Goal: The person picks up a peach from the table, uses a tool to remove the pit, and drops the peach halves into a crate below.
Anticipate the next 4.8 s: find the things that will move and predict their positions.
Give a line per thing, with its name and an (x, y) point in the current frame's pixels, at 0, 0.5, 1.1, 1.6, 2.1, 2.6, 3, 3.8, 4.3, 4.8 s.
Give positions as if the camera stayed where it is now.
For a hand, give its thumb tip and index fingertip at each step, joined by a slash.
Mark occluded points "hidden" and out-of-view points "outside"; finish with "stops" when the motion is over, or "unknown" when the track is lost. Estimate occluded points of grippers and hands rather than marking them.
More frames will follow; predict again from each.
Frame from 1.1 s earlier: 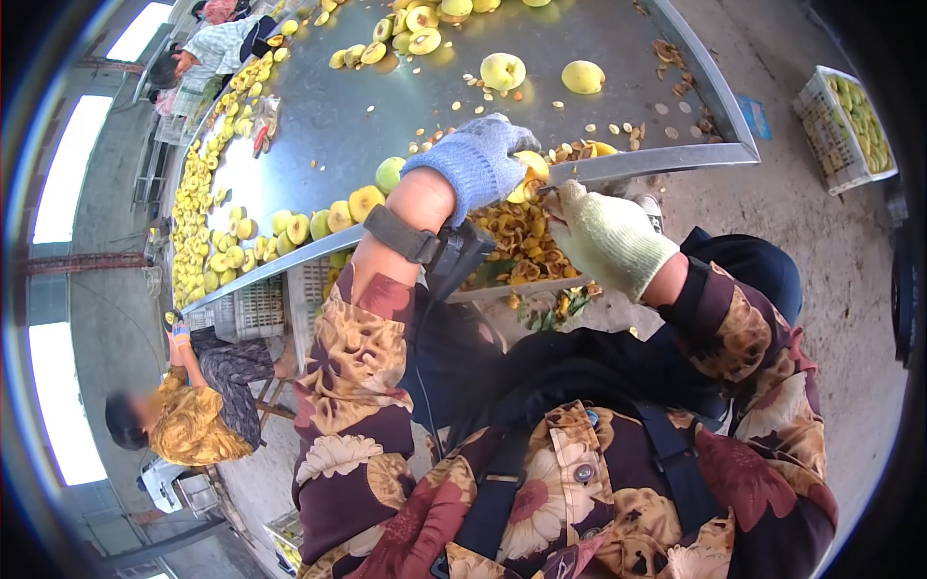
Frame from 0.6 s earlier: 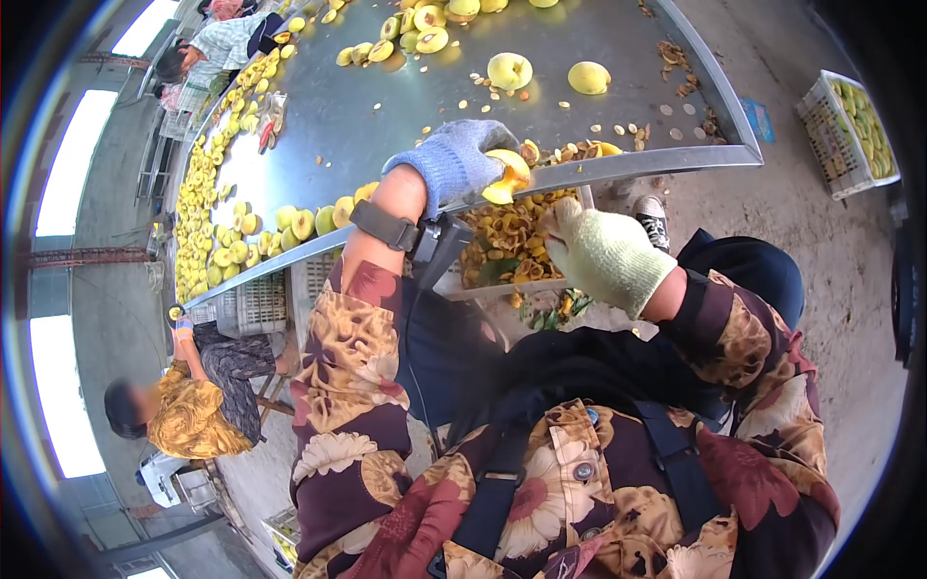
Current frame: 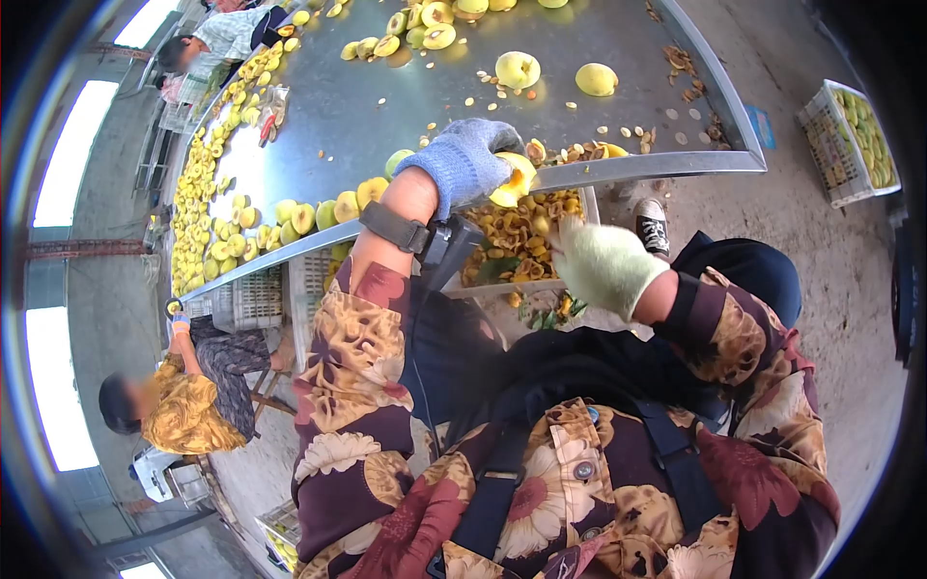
yellow peach half: (513, 178) (517, 180) (506, 173) (493, 167) (308, 286) hidden hidden hidden hidden hidden
yellow-green peach half with pit: (517, 69) (517, 69) (517, 69) (517, 69) (517, 69) (517, 69) (522, 71) (465, 115) (411, 134) (409, 148)
pale green peach half: hidden hidden hidden hidden hidden hidden hidden (501, 112) (518, 127) (532, 140)
small metal pitting tool: (542, 197) (537, 194) (529, 197) hidden hidden hidden hidden (520, 72) (468, 117) (425, 165)
left hand: (506, 167)/(516, 152) (514, 167)/(518, 155) (503, 168)/(512, 143) (487, 161)/(489, 136) (303, 281)/(297, 262) (395, 127)/(384, 107) (518, 89)/(528, 47) (485, 141)/(454, 73) (389, 142)/(416, 117) (424, 148)/(401, 121)
right hand: (556, 255)/(557, 239) (554, 229)/(556, 212) (558, 234)/(555, 222) (564, 263)/(558, 245) (545, 270)/(550, 259) (525, 289)/(529, 271) (545, 248)/(548, 236) (488, 93)/(502, 114) (465, 145)/(478, 129) (432, 180)/(449, 161)

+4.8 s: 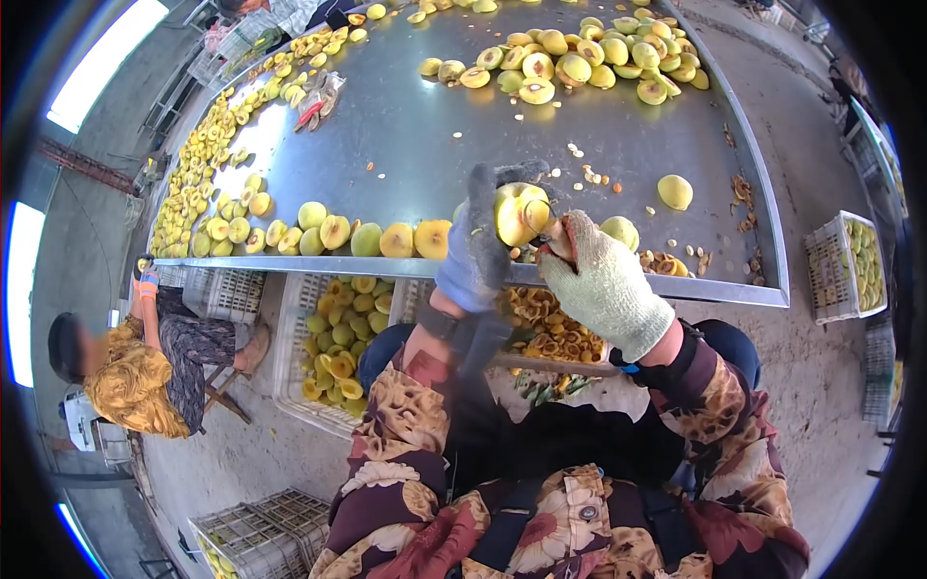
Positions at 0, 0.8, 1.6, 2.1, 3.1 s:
yellow-green peach half with pit: (521, 213) (515, 234) (519, 240) (518, 243) (546, 246)
small metal pitting tool: (540, 240) (524, 257) (531, 261) (530, 266) (567, 276)
left hand: (537, 219)/(520, 180) (522, 210)/(523, 207) (517, 214)/(496, 189) (516, 204)/(526, 203) (549, 229)/(535, 195)
right hand: (546, 259)/(565, 245) (537, 292)/(543, 280) (530, 290)/(531, 278) (528, 292)/(526, 303) (567, 303)/(563, 320)

